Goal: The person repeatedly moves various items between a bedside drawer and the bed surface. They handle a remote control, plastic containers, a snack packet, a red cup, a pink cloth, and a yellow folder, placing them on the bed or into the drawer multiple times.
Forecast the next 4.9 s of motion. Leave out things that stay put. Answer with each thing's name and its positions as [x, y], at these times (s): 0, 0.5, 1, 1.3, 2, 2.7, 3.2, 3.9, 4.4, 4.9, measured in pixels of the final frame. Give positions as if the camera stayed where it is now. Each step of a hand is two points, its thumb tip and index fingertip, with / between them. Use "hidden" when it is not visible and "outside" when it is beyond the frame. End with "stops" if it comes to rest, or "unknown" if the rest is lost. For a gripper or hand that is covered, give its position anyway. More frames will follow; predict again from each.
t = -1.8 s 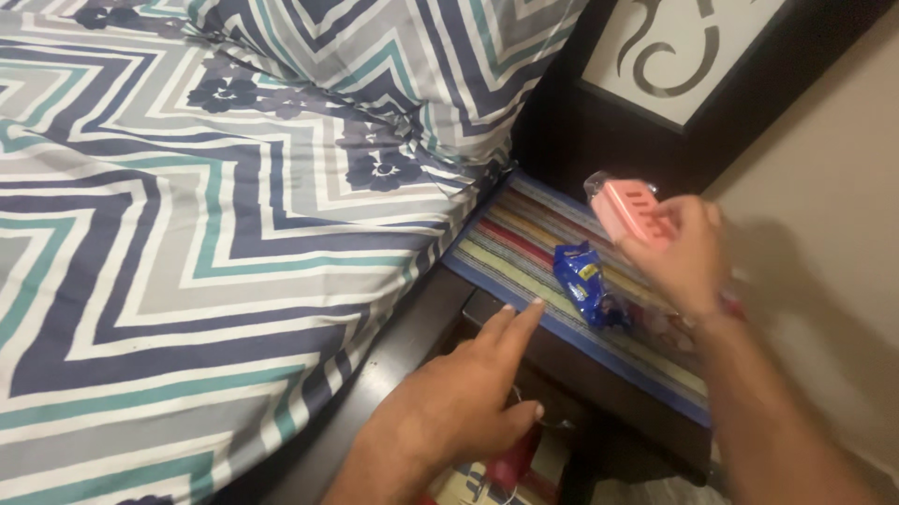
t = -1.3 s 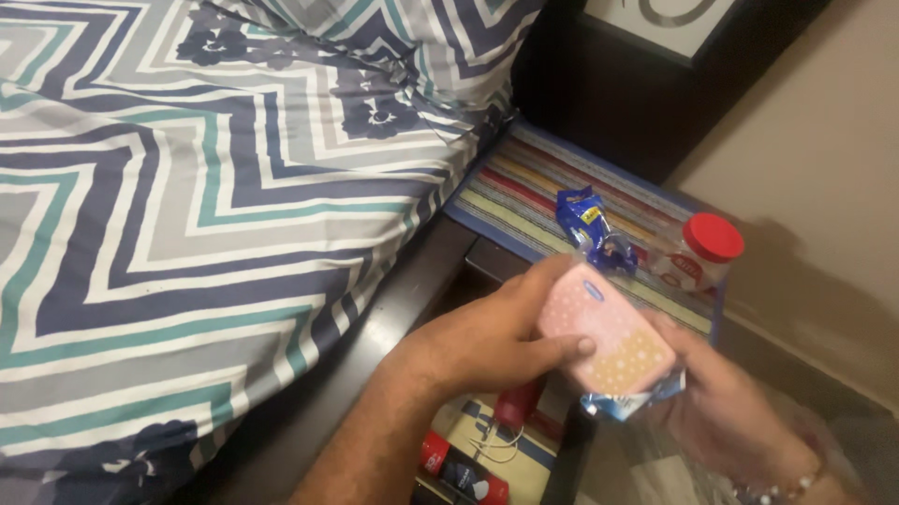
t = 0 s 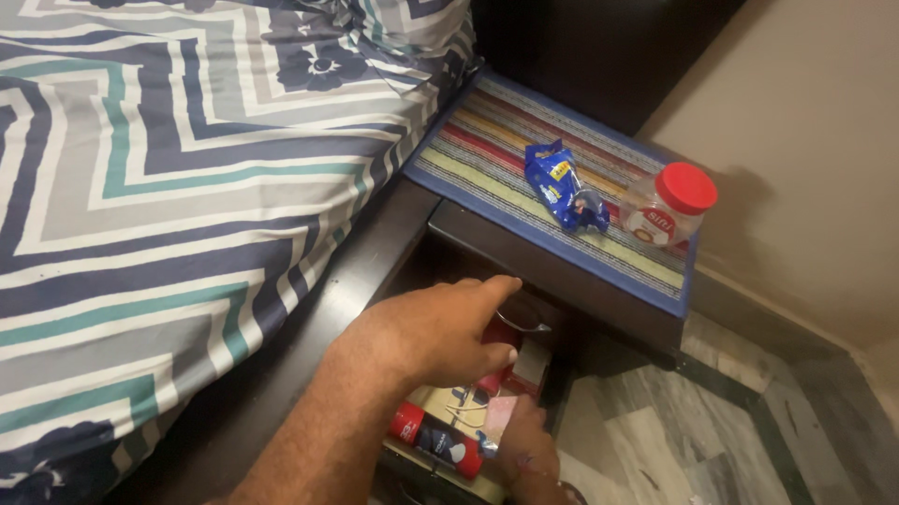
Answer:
clear plastic jar with red lid: [667, 206] [667, 206] [667, 206] [667, 206] [667, 206] [667, 206] [667, 206] [680, 206] [695, 211] [179, 87]
left hand: [505, 361]/[508, 282] [500, 364]/[501, 289] [500, 362]/[498, 286] [501, 361]/[498, 288] [497, 359]/[492, 287] [534, 307]/[507, 221] [527, 325]/[499, 200] [516, 332]/[503, 205] [502, 341]/[490, 214] [320, 123]/[288, 95]
right hand: [485, 445]/[517, 413] [491, 460]/[498, 441] [456, 440]/[460, 417] [448, 470]/[442, 461] [478, 473]/[489, 434] [540, 243]/[547, 242] [543, 205]/[595, 172] [637, 225]/[721, 190] [677, 202]/[765, 202] [370, 118]/[452, 44]

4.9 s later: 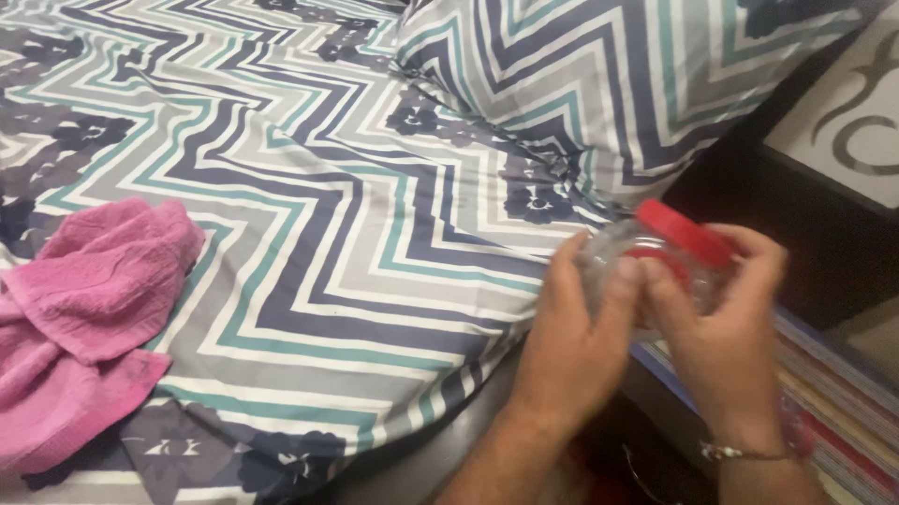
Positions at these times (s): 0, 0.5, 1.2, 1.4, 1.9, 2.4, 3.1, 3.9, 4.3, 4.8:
clear plastic jar with red lid: [655, 269] [571, 356] [634, 418] outside outside outside outside outside stops
blue snack packet: [745, 347] [745, 347] [745, 347] [745, 347] [745, 347] [745, 347] [745, 347] [731, 329] [716, 390] [602, 484]
left hand: [628, 268]/[575, 230] [537, 258]/[502, 245] [643, 342]/[602, 311] [655, 370]/[613, 330] [666, 399]/[625, 345] [665, 403]/[624, 347] [664, 400]/[626, 340] [691, 397]/[650, 327] [683, 393]/[645, 329] [681, 398]/[642, 341]
right hand: [644, 264]/[716, 226] [542, 352]/[593, 303] [633, 422]/[670, 390] outside/[643, 478] outside outside outside [710, 354]/[762, 325] [703, 397]/[731, 389] [585, 489]/[620, 502]

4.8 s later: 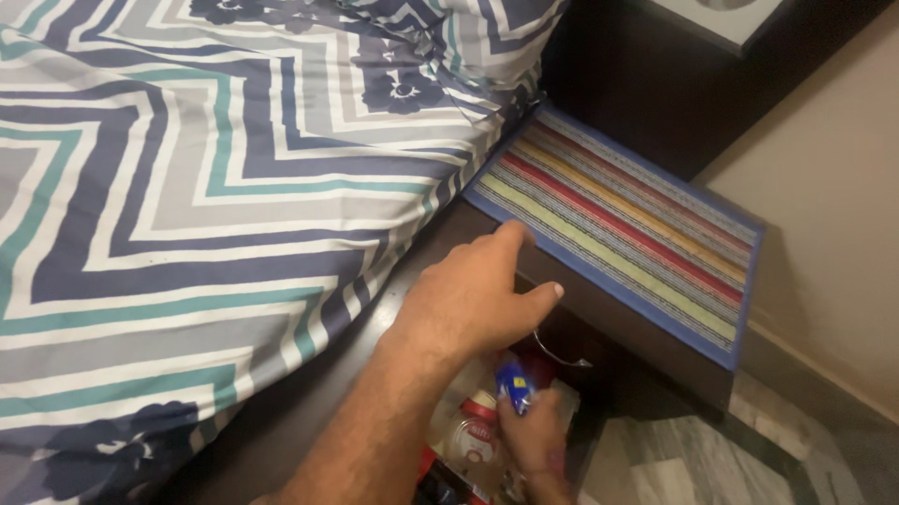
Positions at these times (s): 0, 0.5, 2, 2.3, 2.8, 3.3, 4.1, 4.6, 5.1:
blue snack packet: [515, 386] [491, 376] hidden [503, 381] [534, 390] [524, 504] [519, 472] [561, 471] [592, 401]
left hand: [553, 295]/[517, 242] [545, 308]/[517, 257] [547, 336]/[518, 286] [548, 334]/[518, 285] [558, 344]/[535, 283] [578, 367]/[562, 297] [571, 372]/[554, 310] stops
right hand: [500, 395]/[534, 397] [478, 384]/[498, 354] [478, 362]/[491, 334] [476, 376]/[485, 351] [544, 393]/[546, 385] outside [516, 454]/[518, 450] [531, 454]/[552, 433] [530, 421]/[569, 405]

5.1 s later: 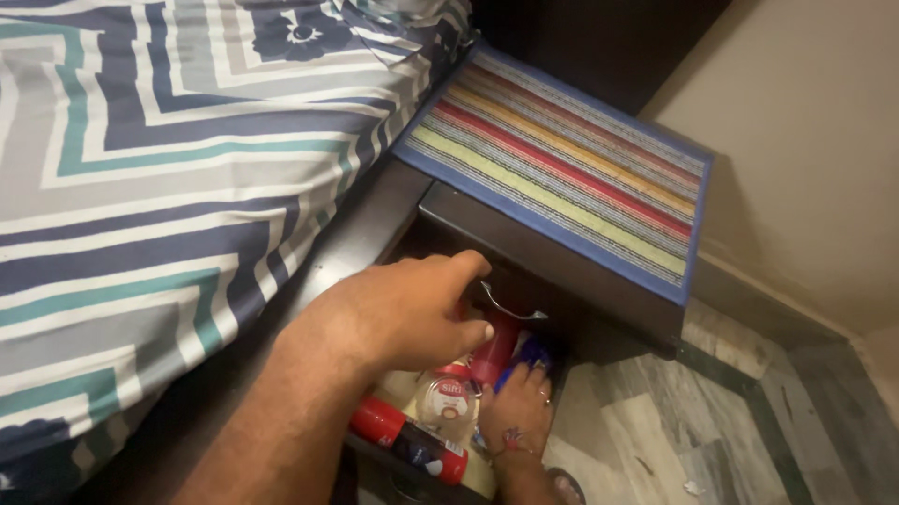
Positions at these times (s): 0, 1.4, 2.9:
blue snack packet: [524, 362] [543, 368] hidden
dark wooden drawer: [449, 412] [465, 384] [478, 353]
left hand: [482, 337]/[474, 273] [481, 340]/[474, 270] [441, 344]/[434, 285]
right hand: [485, 386]/[523, 365] [494, 442]/[488, 404] [474, 350]/[470, 355]

